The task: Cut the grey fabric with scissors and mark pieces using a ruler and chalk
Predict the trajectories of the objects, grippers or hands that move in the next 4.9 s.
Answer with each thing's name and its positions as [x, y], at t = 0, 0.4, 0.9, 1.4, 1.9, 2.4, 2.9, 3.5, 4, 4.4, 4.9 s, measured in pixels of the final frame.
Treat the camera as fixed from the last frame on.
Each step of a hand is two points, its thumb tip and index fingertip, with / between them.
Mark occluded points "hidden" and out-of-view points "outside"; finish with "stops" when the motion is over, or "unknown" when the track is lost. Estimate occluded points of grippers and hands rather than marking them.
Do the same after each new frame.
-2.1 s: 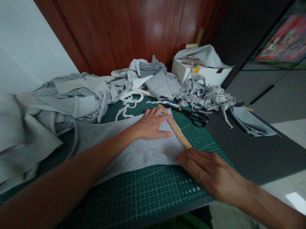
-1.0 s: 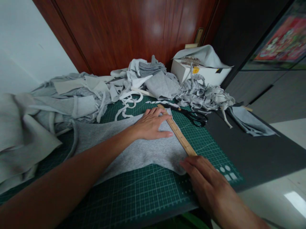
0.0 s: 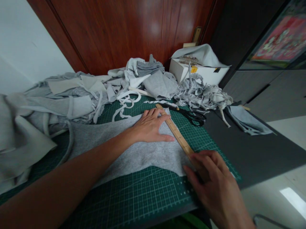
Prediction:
wooden ruler: [183, 143] [183, 143] [182, 144] [178, 145] [174, 146] stops
left hand: [173, 141]/[170, 118] [173, 141]/[171, 118] [174, 132]/[170, 119] [171, 133]/[170, 119] [169, 134]/[170, 120] [169, 135]/[170, 121] [168, 136]/[170, 121] [168, 136]/[170, 120] [168, 136]/[169, 120] [167, 136]/[170, 120] [169, 144]/[170, 120]
right hand: [188, 163]/[188, 159] [187, 165]/[190, 147] [198, 183]/[198, 168] [195, 183]/[198, 163] [184, 158]/[187, 164] [193, 149]/[193, 154] [191, 156]/[192, 155] [191, 148]/[192, 146] [195, 163]/[183, 164] [184, 164]/[169, 146] [193, 173]/[170, 129]

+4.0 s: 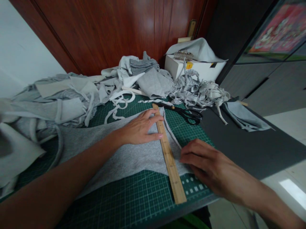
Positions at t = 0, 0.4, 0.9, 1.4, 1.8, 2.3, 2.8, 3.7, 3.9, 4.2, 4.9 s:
left hand: [162, 137]/[164, 120] [161, 137]/[164, 120] [164, 145]/[165, 120] [166, 149]/[165, 120] [168, 149]/[165, 120] [172, 149]/[166, 120] [171, 150]/[166, 120] [168, 151]/[164, 119] stops
right hand: [190, 165]/[178, 167] [178, 166]/[163, 148] [188, 175]/[165, 129] [189, 177]/[165, 129] [188, 177]/[165, 128] [191, 179]/[167, 123] [191, 179]/[168, 124] unknown

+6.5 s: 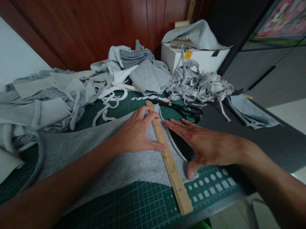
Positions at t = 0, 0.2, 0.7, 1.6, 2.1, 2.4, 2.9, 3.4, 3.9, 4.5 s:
right hand: [185, 177]/[166, 122] [185, 175]/[166, 121] [186, 170]/[165, 121] [185, 167]/[166, 122] [184, 167]/[165, 121] [184, 167]/[166, 122] [183, 165]/[166, 121] [183, 166]/[166, 122] [169, 96]/[162, 99] [166, 99]/[167, 99]

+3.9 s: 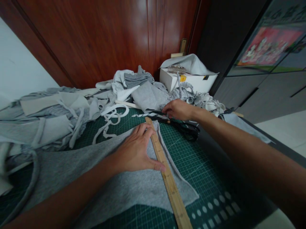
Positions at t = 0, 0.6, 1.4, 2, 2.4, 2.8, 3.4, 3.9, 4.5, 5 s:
pink tailor's chalk: [165, 115] [165, 116] [155, 119] [155, 120] [154, 120] [154, 120] [155, 120] [157, 126] [155, 123] [153, 118]
right hand: [169, 113]/[163, 117] [166, 116]/[167, 116] [153, 119]/[154, 123] [154, 121]/[153, 120] [154, 122]/[152, 121] [155, 123]/[152, 123] [156, 121]/[153, 120] [158, 127]/[155, 127] [159, 124]/[155, 126] [155, 116]/[151, 115]

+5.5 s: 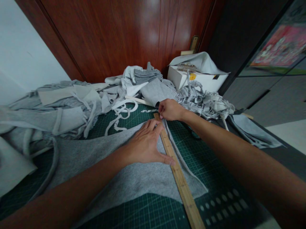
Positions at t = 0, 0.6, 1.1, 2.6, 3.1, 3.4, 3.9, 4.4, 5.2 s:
pink tailor's chalk: [161, 116] [172, 118] [171, 128] [164, 122] [166, 123] [170, 135] [166, 125] [164, 122] [174, 141]
right hand: [163, 116]/[161, 114] [173, 118]/[178, 119] [172, 127]/[177, 129] [167, 122]/[165, 121] [167, 122]/[165, 121] [172, 134]/[171, 135] [168, 125]/[167, 125] [166, 122]/[163, 122] [175, 142]/[174, 144]

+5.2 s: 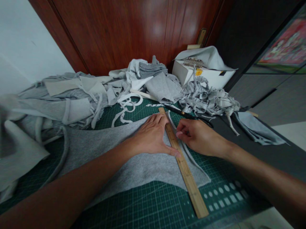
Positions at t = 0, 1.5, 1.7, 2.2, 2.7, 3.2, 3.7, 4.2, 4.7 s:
pink tailor's chalk: [179, 134] [187, 156] [192, 166] [201, 186] [200, 168] [182, 137] [178, 131] [175, 132] [177, 130]
left hand: [181, 158]/[171, 127] [181, 157]/[170, 127] [181, 158]/[170, 126] [183, 159]/[170, 126] [182, 158]/[171, 126] [182, 159]/[171, 126] [181, 158]/[170, 126] [175, 151]/[170, 130] [182, 158]/[170, 126]
right hand: [180, 135]/[179, 137] [187, 156]/[190, 163] [192, 165]/[196, 176] [201, 187]/[206, 200] [196, 166]/[198, 173] [180, 139]/[181, 139] [179, 131]/[178, 132] [177, 131]/[181, 134] [174, 130]/[178, 131]

